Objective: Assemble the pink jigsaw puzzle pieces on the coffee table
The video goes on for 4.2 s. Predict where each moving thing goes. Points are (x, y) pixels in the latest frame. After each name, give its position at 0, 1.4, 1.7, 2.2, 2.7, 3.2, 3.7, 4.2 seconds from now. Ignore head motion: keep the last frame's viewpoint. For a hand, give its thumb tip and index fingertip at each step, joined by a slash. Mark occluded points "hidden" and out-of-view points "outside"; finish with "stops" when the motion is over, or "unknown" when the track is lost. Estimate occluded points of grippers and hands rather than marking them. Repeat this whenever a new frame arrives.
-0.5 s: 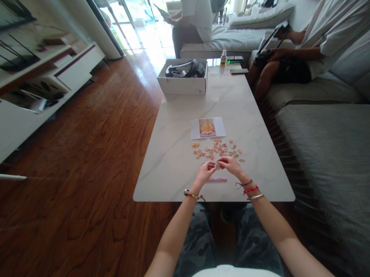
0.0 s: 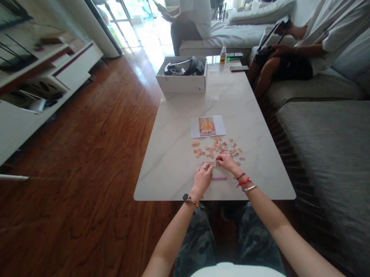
small pink jigsaw piece: (216, 161) (216, 163) (216, 163) (215, 163) (215, 164) (212, 163) (217, 149) (217, 148)
left hand: (211, 174)/(214, 166) (210, 173)/(216, 167) (209, 173)/(216, 167) (208, 170)/(212, 166) (207, 172)/(211, 168) (205, 173)/(210, 168) (204, 150)/(207, 150) (204, 148)/(207, 148)
right hand: (217, 161)/(215, 161) (218, 164)/(216, 165) (217, 164)/(216, 165) (216, 164)/(216, 165) (216, 167)/(216, 166) (216, 170)/(213, 167) (217, 150)/(217, 153) (218, 148)/(218, 150)

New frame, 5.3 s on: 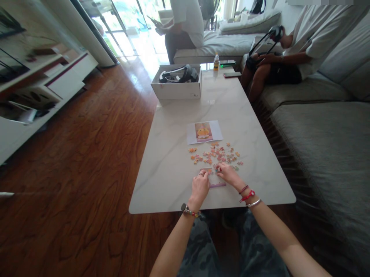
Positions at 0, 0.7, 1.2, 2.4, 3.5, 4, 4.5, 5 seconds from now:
small pink jigsaw piece: hidden hidden hidden hidden (217, 158) (211, 168) (211, 168) (209, 171)
right hand: (219, 174)/(217, 170) (217, 173)/(216, 170) (216, 172)/(215, 169) (219, 176)/(219, 172) (217, 166)/(216, 165) (213, 170)/(213, 172) (213, 171)/(212, 173) (213, 176)/(209, 174)

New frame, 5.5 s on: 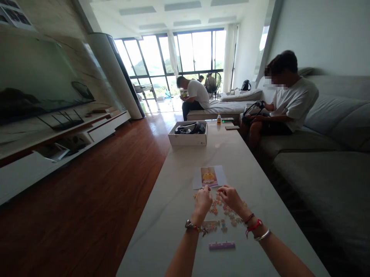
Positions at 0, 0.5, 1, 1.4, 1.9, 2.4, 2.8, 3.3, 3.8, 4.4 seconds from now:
gray-green jigsaw piece: (224, 229) (224, 229) (224, 229) (225, 222) (223, 220) (222, 222) (224, 222) (225, 223) stops
small pink jigsaw piece: (218, 192) (222, 205) hidden hidden hidden hidden hidden hidden hidden hidden
left hand: (208, 193)/(210, 191) (209, 210)/(209, 209) (215, 239)/(218, 226) (215, 238)/(219, 227) (216, 226)/(216, 226) (216, 224)/(217, 223) (215, 224)/(217, 220) (215, 232)/(220, 224) stops
right hand: (221, 192)/(217, 192) (225, 208)/(222, 209) (227, 230)/(224, 221) (225, 228)/(223, 220) (224, 228)/(221, 219) (223, 230)/(220, 220) (227, 230)/(223, 222) (227, 229)/(224, 222) (221, 222)/(218, 219) (224, 213)/(221, 215)

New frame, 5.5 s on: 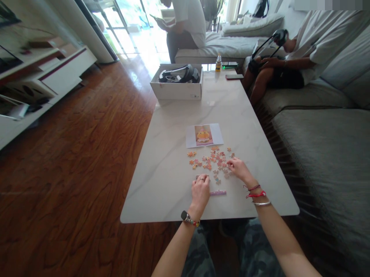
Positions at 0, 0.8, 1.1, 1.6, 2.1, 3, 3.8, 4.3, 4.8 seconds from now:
gray-green jigsaw piece: (219, 182) (219, 182) (219, 182) hidden hidden hidden (214, 175) (211, 178) (212, 181)
left hand: (206, 184)/(210, 179) (206, 186)/(211, 179) (205, 186)/(211, 179) (205, 187)/(210, 177) (207, 185)/(211, 177) (209, 185)/(213, 180) (216, 171)/(214, 173) (213, 174)/(211, 175) (214, 178)/(213, 179)
right hand: (230, 167)/(227, 166) (232, 172)/(230, 173) (226, 168)/(222, 169) (213, 175)/(210, 176) (216, 181)/(213, 178) (223, 180)/(220, 171) (215, 179)/(213, 173) (213, 180)/(214, 179) (214, 184)/(213, 180)

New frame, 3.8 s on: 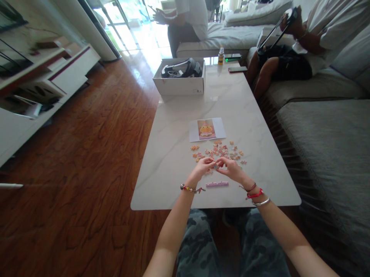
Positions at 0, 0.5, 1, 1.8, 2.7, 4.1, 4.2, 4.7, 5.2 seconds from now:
left hand: (218, 163)/(216, 164) (215, 165)/(213, 167) (216, 169)/(215, 170) (206, 176)/(211, 171) (206, 172)/(209, 171) (208, 175)/(212, 170) stops
right hand: (217, 170)/(215, 165) (215, 171)/(216, 170) (216, 175)/(215, 171) (214, 171)/(215, 171) (218, 172)/(219, 172) (213, 173)/(213, 169) (213, 173)/(213, 170) (221, 170)/(221, 167) (218, 170)/(218, 166)

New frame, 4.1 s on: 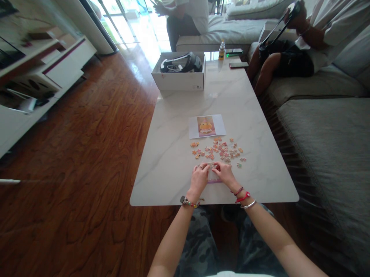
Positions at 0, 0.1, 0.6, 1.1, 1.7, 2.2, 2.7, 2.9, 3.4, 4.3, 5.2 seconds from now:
gray-green jigsaw piece: (213, 167) (213, 167) (220, 165) (218, 165) (217, 165) (216, 165) (216, 164) (215, 164) (214, 165) (215, 165) (216, 162)
right hand: (213, 170)/(212, 166) (213, 170)/(213, 166) (221, 167)/(221, 164) (217, 167)/(217, 163) (218, 167)/(217, 166) (217, 168)/(217, 167) (217, 167)/(216, 167) (216, 168)/(216, 167) (214, 173)/(212, 170) (219, 173)/(215, 168) (218, 164)/(217, 167)

